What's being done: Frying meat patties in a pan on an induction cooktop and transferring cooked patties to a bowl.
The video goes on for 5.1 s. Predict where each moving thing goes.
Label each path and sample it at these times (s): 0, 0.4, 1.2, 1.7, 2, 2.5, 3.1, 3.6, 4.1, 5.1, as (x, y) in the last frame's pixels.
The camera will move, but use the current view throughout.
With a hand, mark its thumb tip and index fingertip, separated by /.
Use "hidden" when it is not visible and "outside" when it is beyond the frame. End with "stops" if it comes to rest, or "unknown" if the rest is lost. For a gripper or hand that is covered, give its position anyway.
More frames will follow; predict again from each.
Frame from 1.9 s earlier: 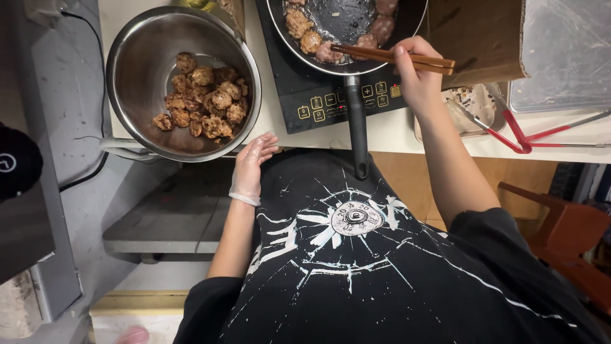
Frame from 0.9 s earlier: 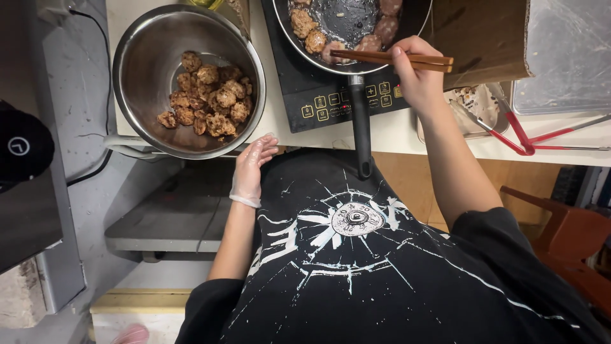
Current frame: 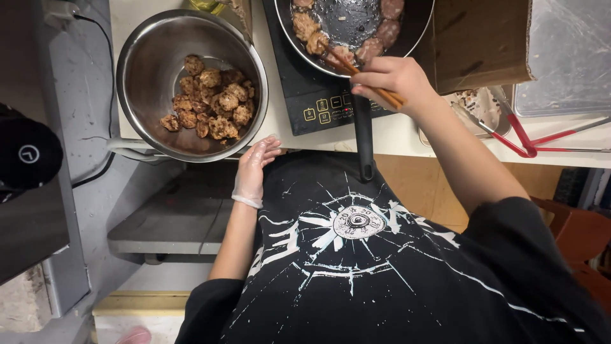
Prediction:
pair of wooden chopsticks: (363, 78) (377, 46) (383, 19) (427, 16) (392, 27) (395, 46) (302, 106) (350, 44) (357, 30) (297, 81)
browned meat patty: (317, 43) (318, 29) (323, 22) (351, 5) (347, 6) (346, 9) (231, 100) (231, 100) (231, 100) hidden
browned meat patty: (305, 25) (305, 25) (305, 25) (305, 25) (305, 25) (305, 25) (305, 25) (305, 25) (302, 19) (217, 106)
left hand: (262, 143)/(273, 139) (261, 144)/(272, 140) (260, 146)/(272, 140) (261, 144)/(273, 139) (264, 145)/(275, 139) (259, 150)/(270, 144) (253, 160)/(266, 151) (248, 161)/(260, 153) stops
right hand: (355, 92)/(356, 83) (381, 38)/(372, 45) (388, 8)/(374, 20) outside/(431, 6) (397, 16)/(389, 18) (402, 36)/(393, 42) (306, 105)/(295, 108) (348, 42)/(347, 42) (360, 22)/(356, 30) (312, 56)/(303, 71)

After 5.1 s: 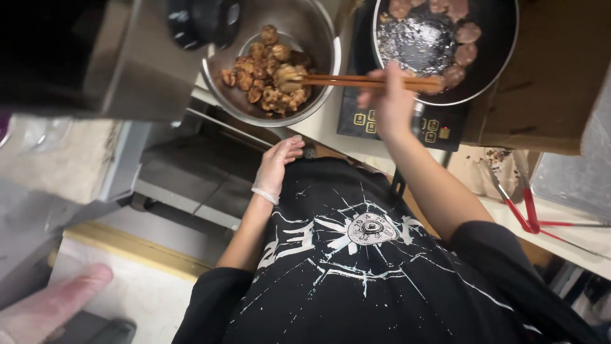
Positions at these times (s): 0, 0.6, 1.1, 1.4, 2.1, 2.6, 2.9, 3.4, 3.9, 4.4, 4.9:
pair of wooden chopsticks: (370, 82) (441, 140) outside outside outside outside outside outside outside outside outside
browned meat patty: (289, 77) (304, 67) hidden hidden hidden hidden hidden hidden hidden hidden hidden
raw pink meat patty: hidden hidden hidden hidden outside outside outside outside (545, 188) (481, 112) (428, 49)
left hand: (287, 141)/(299, 139) (317, 148)/(327, 149) (530, 231)/(538, 231) outside outside outside outside outside (595, 196)/(601, 176) (475, 36)/(483, 16) (456, 91)/(462, 65)
right hand: (394, 65)/(378, 76) (476, 149)/(455, 147) outside outside outside outside outside outside outside outside outside

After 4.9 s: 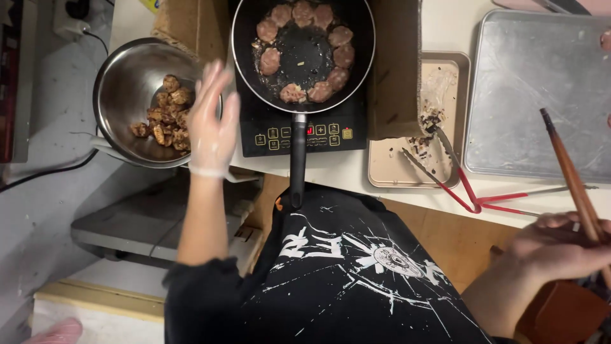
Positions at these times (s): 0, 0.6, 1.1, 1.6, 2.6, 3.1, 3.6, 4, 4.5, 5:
pair of wooden chopsticks: (579, 196) (310, 83) (322, 54) (330, 68) (345, 61) (306, 75) (317, 74) (307, 76) (314, 70) (354, 80)
left hand: (236, 97)/(231, 73) (216, 179)/(210, 163) (209, 189)/(204, 173) (213, 190)/(209, 174) (215, 191)/(214, 177) (222, 190)/(221, 178) (220, 187)/(219, 174) (222, 187)/(220, 173) (228, 181)/(226, 169) (249, 93)/(226, 84)
right hand: outside/(589, 230) (302, 77)/(302, 81) (319, 37)/(317, 52) (329, 57)/(331, 65) (361, 39)/(351, 55) (310, 63)/(308, 71) (319, 60)/(318, 69) (314, 60)/(309, 72) (336, 48)/(325, 61) (393, 64)/(376, 71)

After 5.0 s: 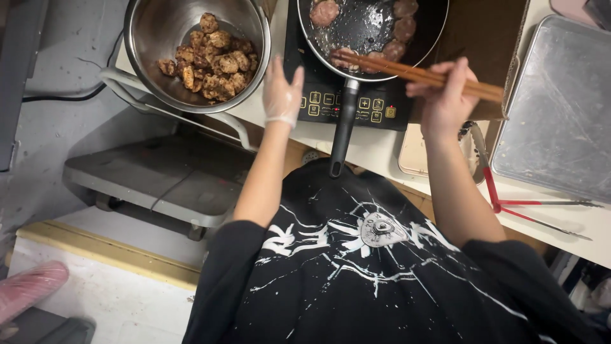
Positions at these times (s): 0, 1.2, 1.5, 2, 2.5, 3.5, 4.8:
pair of wooden chopsticks: (418, 75) outside outside outside outside outside outside
raw pink meat patty: outside outside outside outside outside outside (353, 42)
left hand: (301, 70)/(279, 56) (448, 148)/(464, 161) (436, 141)/(430, 131) (559, 143)/(564, 106) outside outside (360, 45)/(370, 28)
right hand: (466, 65)/(444, 69) outside outside outside outside outside outside

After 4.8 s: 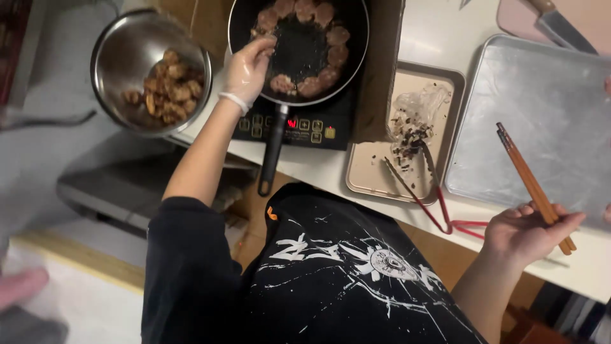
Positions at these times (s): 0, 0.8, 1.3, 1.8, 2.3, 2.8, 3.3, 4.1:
pair of wooden chopsticks: (536, 188) (387, 138) (309, 70) (300, 72) (313, 62) (335, 36) (306, 22) (307, 11)
raw pink meat patty: (262, 54) (250, 44) stops
partly cooked pink meat patty: (282, 84) (282, 84) (266, 61) (271, 64) (280, 67) stops
left hand: (264, 56)/(271, 41) (192, 142)/(190, 132) (221, 182)/(222, 180) (193, 162)/(196, 160) (193, 163)/(196, 162) (194, 164)/(197, 166) (184, 186)/(189, 189) (183, 188)/(187, 190)
right hand: (580, 223)/(548, 218) (436, 146)/(414, 143) (312, 56)/(311, 65) (303, 58)/(302, 71) (322, 49)/(315, 60) (329, 32)/(333, 29) (295, 37)/(300, 27) (299, 13)/(304, 9)

